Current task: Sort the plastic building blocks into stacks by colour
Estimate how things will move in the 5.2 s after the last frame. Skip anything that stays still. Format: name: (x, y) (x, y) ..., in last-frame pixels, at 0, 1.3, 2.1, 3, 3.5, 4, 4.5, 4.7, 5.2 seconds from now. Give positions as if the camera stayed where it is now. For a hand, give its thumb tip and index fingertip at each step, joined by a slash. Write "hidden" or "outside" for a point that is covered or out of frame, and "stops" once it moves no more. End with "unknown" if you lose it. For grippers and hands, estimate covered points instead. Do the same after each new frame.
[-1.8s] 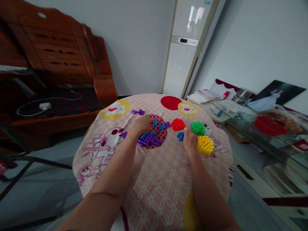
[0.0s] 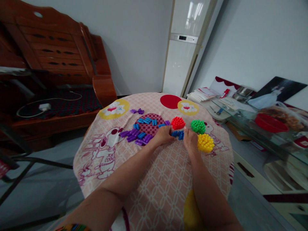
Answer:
blue building block: (154, 122) (154, 122) (159, 126) (189, 132) (187, 137) (182, 137) hidden hidden hidden
left hand: (174, 139)/(172, 135) (170, 134)/(171, 133) (159, 130)/(159, 126) (180, 141)/(179, 129) (177, 140)/(180, 130) (178, 139)/(180, 133) (177, 139)/(181, 133) (177, 140)/(181, 132) (180, 142)/(182, 129)
right hand: (185, 127)/(183, 134) (185, 127)/(183, 134) (189, 127)/(185, 131) (192, 127)/(191, 128) (189, 132)/(187, 134) (184, 136)/(183, 137) (181, 134)/(182, 137) stops

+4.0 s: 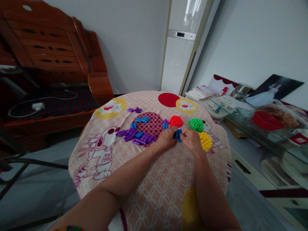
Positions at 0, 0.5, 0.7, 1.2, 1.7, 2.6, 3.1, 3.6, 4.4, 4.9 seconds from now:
blue building block: (145, 119) (145, 119) (145, 119) (145, 119) (147, 120) (145, 119) (182, 131) (183, 138) hidden hidden
blue building block: (138, 120) (138, 120) (138, 120) (138, 120) (138, 120) (138, 120) (138, 120) (138, 120) (138, 120) (145, 121)
left hand: (176, 138)/(178, 131) (175, 138)/(179, 131) (175, 139)/(179, 130) (178, 140)/(180, 128) (148, 122)/(150, 119) (147, 119)/(145, 117) (185, 135)/(185, 130) (185, 142)/(186, 139) (164, 127)/(165, 121) (146, 123)/(146, 123)
right hand: (182, 134)/(181, 136) (180, 133)/(180, 136) (181, 132)/(181, 137) (181, 132)/(182, 137) (188, 127)/(189, 134) (189, 127)/(189, 134) (191, 126)/(190, 133) (188, 127)/(189, 135) (190, 127)/(187, 132) (189, 126)/(187, 132)

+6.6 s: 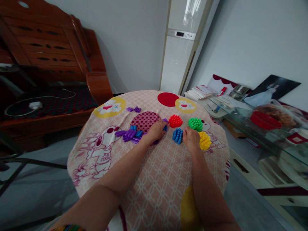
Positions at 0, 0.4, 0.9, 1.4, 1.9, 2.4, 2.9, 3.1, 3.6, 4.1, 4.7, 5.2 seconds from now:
blue building block: (166, 128) (171, 125) (182, 126) (186, 138) hidden hidden hidden hidden hidden hidden hidden hidden
blue building block: (133, 128) (133, 128) (133, 128) (133, 128) (134, 127) (159, 120) (177, 127) (182, 129) (185, 135) hidden hidden hidden
blue building block: (139, 134) (139, 134) (139, 134) (139, 134) (139, 134) (139, 134) (139, 134) (139, 134) (139, 134) (140, 133) (177, 129) (183, 130)
left hand: (164, 131)/(168, 126) (171, 129)/(173, 123) (178, 129)/(184, 123) (162, 119)/(164, 116) (132, 128)/(132, 125) (158, 121)/(158, 118) (180, 127)/(177, 124) (177, 125)/(176, 123) (137, 129)/(141, 127) (140, 133)/(143, 131) (178, 128)/(177, 126) (178, 129)/(179, 126)
right hand: (185, 131)/(184, 133) (184, 126)/(182, 127) (186, 124)/(185, 126) (186, 133)/(187, 135) (186, 128)/(187, 134) (187, 125)/(186, 128) (180, 128)/(179, 126) (187, 126)/(186, 126) (187, 132)/(186, 135) (192, 126)/(190, 127) (179, 128)/(178, 126) (186, 128)/(183, 125)

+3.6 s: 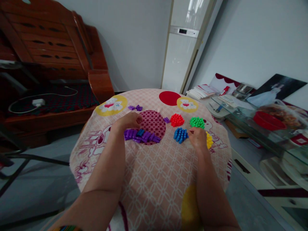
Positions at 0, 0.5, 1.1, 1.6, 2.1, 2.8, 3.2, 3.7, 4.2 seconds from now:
blue building block: (141, 133) (142, 132) (179, 128) (185, 129) (184, 131) (186, 135) hidden hidden hidden
purple building block: (139, 108) (139, 108) (139, 108) (139, 108) (139, 108) (139, 108) (139, 108) (139, 107) (143, 121)
purple building block: (131, 108) (131, 108) (131, 108) (131, 108) (131, 108) (131, 108) (131, 108) (133, 107) (138, 123)
purple building block: (167, 120) (167, 120) (167, 120) (167, 120) (167, 120) (167, 120) (167, 120) (167, 120) (160, 120)
left hand: (139, 128)/(142, 125) (141, 132)/(144, 129) (180, 127)/(179, 125) (180, 129)/(181, 126) (182, 134)/(186, 131) (162, 112)/(163, 111) (155, 108)/(156, 107) (141, 106)/(138, 100) (144, 123)/(147, 123)
right hand: (189, 131)/(187, 134) (194, 125)/(192, 126) (181, 128)/(179, 125) (188, 127)/(185, 125) (185, 133)/(183, 132) (190, 138)/(189, 136) (192, 137)/(191, 138) (178, 136)/(173, 136) (160, 125)/(157, 122)

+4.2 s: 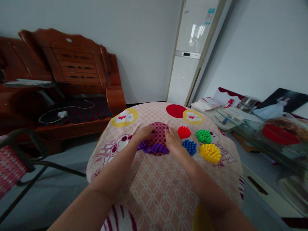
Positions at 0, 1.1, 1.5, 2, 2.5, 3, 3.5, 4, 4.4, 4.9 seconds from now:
purple building block: (168, 131) (167, 152) hidden hidden hidden hidden hidden hidden hidden hidden
purple building block: hidden hidden hidden hidden (144, 166) (166, 161) (172, 165) (193, 159) stops
left hand: (153, 134)/(155, 134) (151, 151)/(159, 143) (143, 149)/(151, 141) (140, 144)/(143, 139) (148, 166)/(150, 159) (166, 160)/(168, 151) (170, 162)/(177, 155) (172, 168)/(178, 163) (171, 169)/(178, 166) (140, 149)/(138, 144)
right hand: (169, 136)/(165, 133) (171, 156)/(166, 148) (163, 163)/(159, 151) (167, 158)/(165, 156) (173, 157)/(170, 156) (169, 162)/(164, 159) (173, 167)/(172, 165) (194, 162)/(194, 160) (192, 161)/(193, 163) (192, 161)/(193, 162)

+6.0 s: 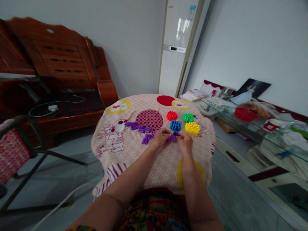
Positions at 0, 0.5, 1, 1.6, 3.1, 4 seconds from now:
purple building block: (155, 135) (155, 135) (155, 135) (155, 135) (170, 135) (173, 134)
left hand: (171, 136)/(171, 134) (174, 139)/(173, 135) (172, 136)/(176, 132) (173, 137)/(176, 131) (170, 132)/(172, 133) (172, 137)/(176, 129)

